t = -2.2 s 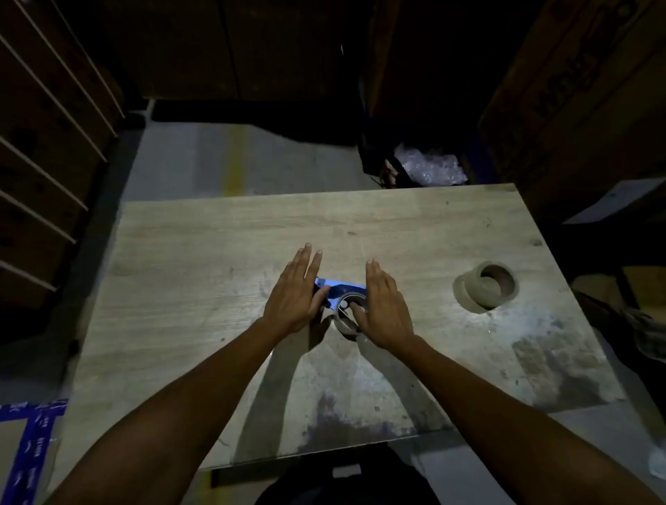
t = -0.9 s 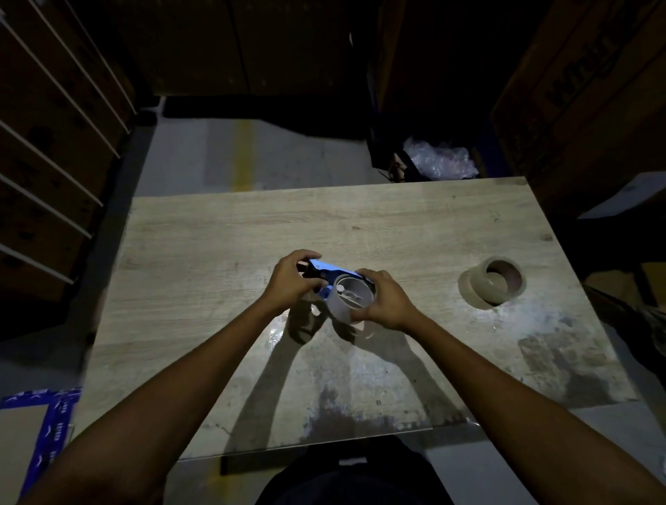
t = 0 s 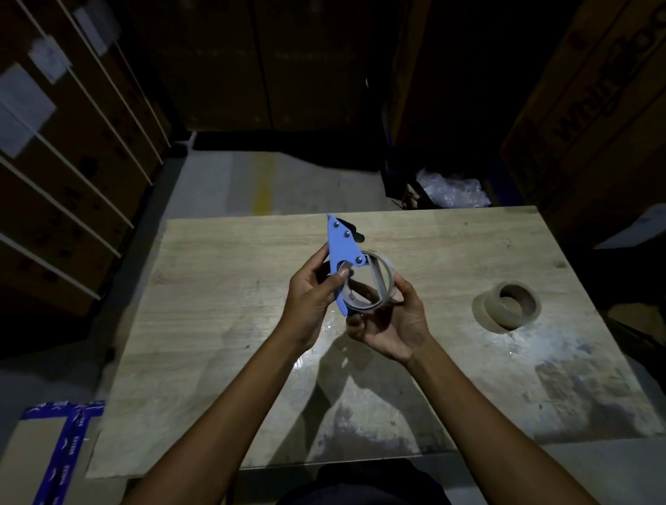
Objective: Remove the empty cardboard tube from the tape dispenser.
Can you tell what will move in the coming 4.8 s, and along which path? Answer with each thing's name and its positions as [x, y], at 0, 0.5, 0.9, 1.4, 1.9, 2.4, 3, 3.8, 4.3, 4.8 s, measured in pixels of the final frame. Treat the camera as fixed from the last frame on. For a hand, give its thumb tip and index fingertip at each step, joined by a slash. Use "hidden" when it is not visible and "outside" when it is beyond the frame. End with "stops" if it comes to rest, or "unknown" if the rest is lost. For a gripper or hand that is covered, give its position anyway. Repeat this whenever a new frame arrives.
blue tape dispenser: [346, 260] [343, 262] [345, 249] [343, 244] [339, 242] [337, 258] [343, 255] [338, 291] [336, 307] [334, 310]
empty cardboard tube: [367, 282] [362, 285] [355, 273] [353, 268] [338, 273] [326, 290] [341, 284] [343, 309] [340, 325] [339, 330]
left hand: [347, 271]/[340, 242] [343, 270]/[338, 246] [327, 253]/[348, 250] [347, 269]/[336, 248] [330, 271]/[335, 251] [320, 279]/[333, 270] [333, 278]/[337, 269] [339, 307]/[335, 311] [335, 321]/[325, 328] [335, 329]/[325, 331]
right hand: [385, 277]/[340, 286] [383, 262]/[335, 286] [359, 267]/[363, 262] [336, 287]/[374, 242] [368, 246]/[352, 262] [361, 243]/[349, 263] [380, 239]/[388, 247] [357, 309]/[352, 311] [353, 312]/[351, 319] [359, 324]/[355, 328]

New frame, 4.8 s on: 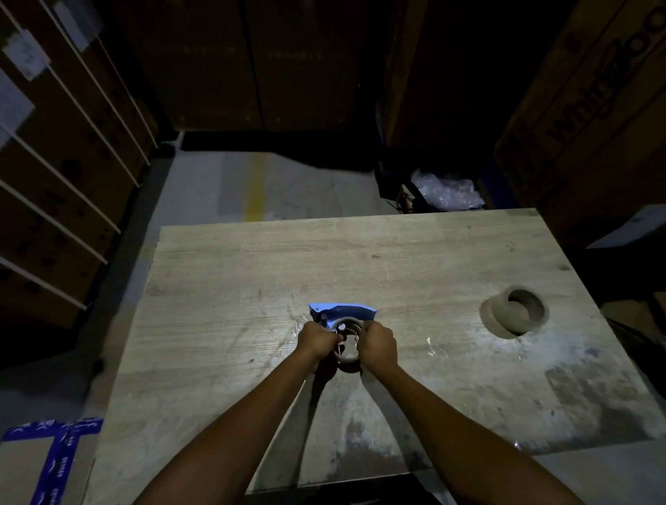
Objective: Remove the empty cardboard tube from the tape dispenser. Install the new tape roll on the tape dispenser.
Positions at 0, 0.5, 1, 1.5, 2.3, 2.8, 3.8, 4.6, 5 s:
empty cardboard tube: [349, 342] [348, 340] [355, 343] [363, 297] [453, 234] [504, 237] [500, 259] stops
clear tape roll: [520, 310] [520, 310] [520, 310] [520, 310] [520, 310] [520, 310] [520, 310] [509, 306] [460, 297]
left hand: [344, 340]/[334, 343] [336, 336]/[331, 339] [349, 347]/[341, 346] [341, 284]/[346, 294] [430, 216]/[435, 228] [484, 230]/[495, 228] [476, 250]/[482, 255] [478, 303]/[474, 295] [447, 293]/[440, 282]
right hand: [368, 334]/[364, 338] [367, 332]/[364, 331] [370, 331]/[375, 324] [370, 290]/[374, 298] [436, 251]/[470, 216] [497, 250]/[519, 222] [527, 273]/[541, 261] [502, 316]/[517, 286] [450, 307]/[471, 274]

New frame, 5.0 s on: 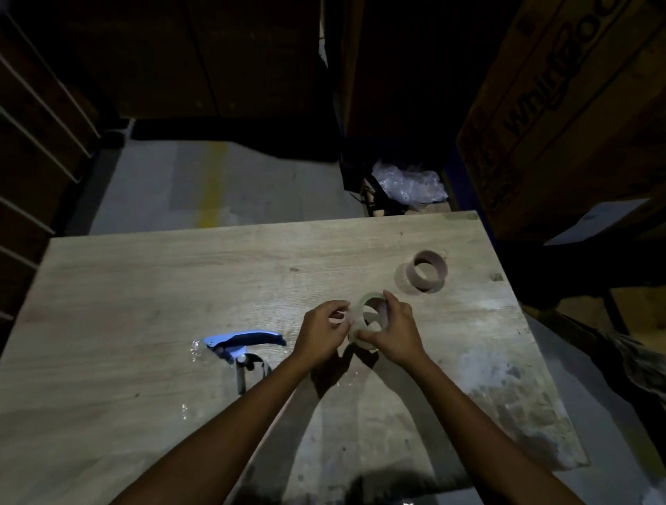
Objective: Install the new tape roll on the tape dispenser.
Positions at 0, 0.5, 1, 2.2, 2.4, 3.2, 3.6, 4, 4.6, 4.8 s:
blue tape dispenser: [243, 349] [243, 349] [243, 349] [243, 349] [243, 349] [246, 339] [237, 331] [225, 325] [227, 313] [231, 314]
clear tape roll: [370, 319] [296, 328] [257, 346] [240, 369] [241, 367] [249, 363] [249, 358] [243, 344] [242, 337] [235, 349]
left hand: [351, 317]/[348, 303] [270, 325]/[272, 316] [215, 342]/[232, 338] [211, 371]/[217, 369] [215, 367]/[218, 365] [218, 352]/[220, 339] [217, 333]/[218, 323] [211, 305]/[218, 313] [218, 328]/[220, 320] [208, 329]/[232, 329]
right hand: [352, 334]/[384, 293] [279, 346]/[312, 294] [235, 371]/[270, 313] [211, 402]/[247, 340] [213, 398]/[247, 338] [224, 386]/[256, 334] [228, 370]/[253, 331] [233, 330]/[236, 335] [235, 329]/[236, 328] [211, 360]/[240, 322]

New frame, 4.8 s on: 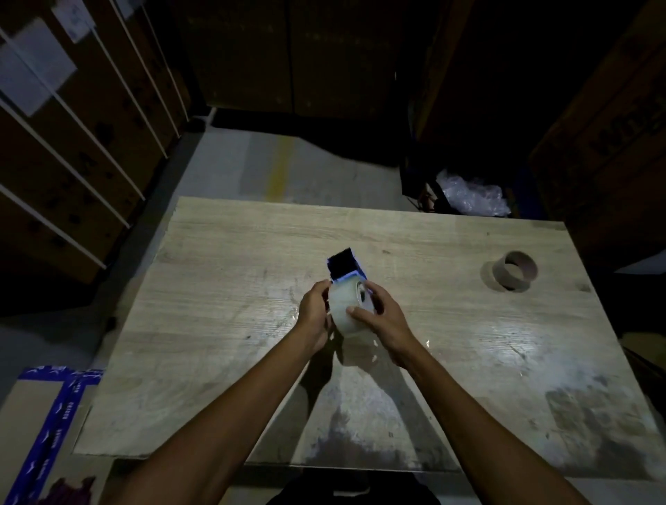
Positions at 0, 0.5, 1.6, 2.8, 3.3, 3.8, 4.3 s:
blue tape dispenser: [347, 276] [346, 298] [374, 305] [372, 298] [376, 289] [368, 291] [360, 284]
clear tape roll: [351, 306] [348, 330] [362, 330] [363, 331] [365, 319] [351, 325] [350, 314]
left hand: [330, 284]/[346, 290] [331, 306]/[349, 312] [365, 317]/[356, 308] [354, 298]/[351, 308] [365, 308]/[354, 286] [368, 299]/[370, 286] [372, 297]/[362, 276]
right hand: [344, 308]/[359, 283] [342, 341]/[359, 303] [365, 307]/[368, 310] [374, 300]/[375, 309] [383, 272]/[384, 280] [376, 267]/[378, 277] [368, 257]/[373, 260]

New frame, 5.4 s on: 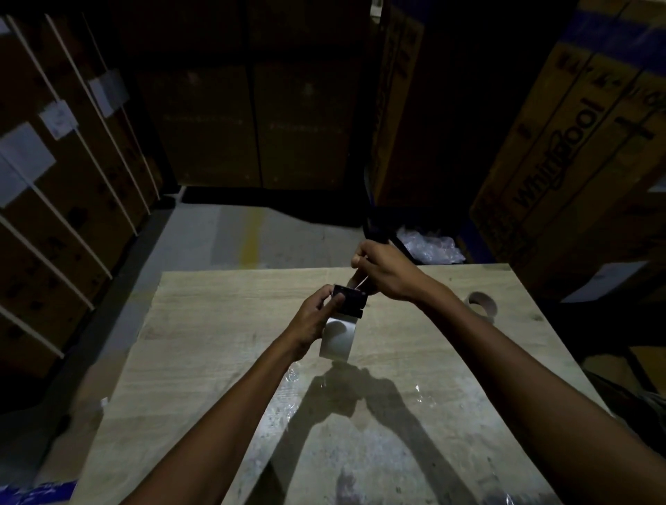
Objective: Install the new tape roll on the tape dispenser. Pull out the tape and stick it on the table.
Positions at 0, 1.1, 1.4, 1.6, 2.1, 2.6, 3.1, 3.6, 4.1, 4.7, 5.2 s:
blue tape dispenser: [347, 307] [361, 325] [366, 323] [376, 318] [396, 302] [397, 306] [402, 308] [413, 319] [428, 329] [401, 322] [381, 327]
clear tape roll: [338, 335] [354, 346] [362, 342] [372, 337] [397, 320] [411, 320] [420, 321] [440, 332] [452, 347] [424, 345] [401, 354]
left hand: [346, 290]/[350, 298] [362, 293]/[362, 311] [365, 301]/[366, 308] [371, 302]/[370, 306] [391, 294]/[396, 297] [396, 299]/[401, 291] [403, 308]/[412, 289] [405, 318]/[384, 321] [409, 323]/[404, 314] [386, 302]/[391, 306] [362, 310]/[358, 293]
right hand: [355, 257]/[356, 266] [365, 303]/[365, 312] [367, 305]/[367, 312] [374, 298]/[372, 306] [393, 272]/[390, 283] [415, 298]/[401, 308] [419, 302]/[401, 306] [444, 314]/[440, 313] [458, 332]/[451, 333] [433, 331]/[420, 327] [407, 338]/[400, 335]

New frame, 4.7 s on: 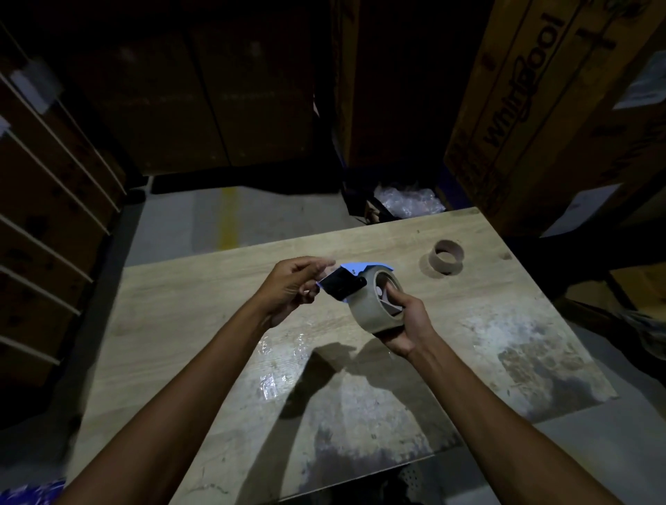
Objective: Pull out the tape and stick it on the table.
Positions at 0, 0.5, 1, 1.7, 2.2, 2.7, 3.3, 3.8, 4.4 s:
blue tape dispenser: [352, 282] [331, 290] [326, 288] [326, 291] [335, 301] [359, 307] [372, 322] [363, 355] [397, 358]
clear tape roll: [377, 301] [353, 313] [347, 310] [352, 304] [361, 312] [375, 321] [381, 347] [395, 377] [430, 382]
left hand: [326, 265]/[334, 268] [304, 276]/[294, 260] [308, 273]/[315, 276] [305, 280]/[317, 279] [322, 291]/[317, 309] [346, 322]/[352, 306] [358, 319]/[365, 314] [334, 347]/[356, 349] [374, 346]/[380, 348]
right hand: [385, 286]/[369, 284] [359, 297]/[348, 296] [349, 296]/[337, 297] [358, 290]/[343, 288] [369, 298]/[369, 277] [380, 308]/[389, 288] [373, 305]/[372, 319] [385, 335]/[380, 355] [414, 336]/[412, 355]

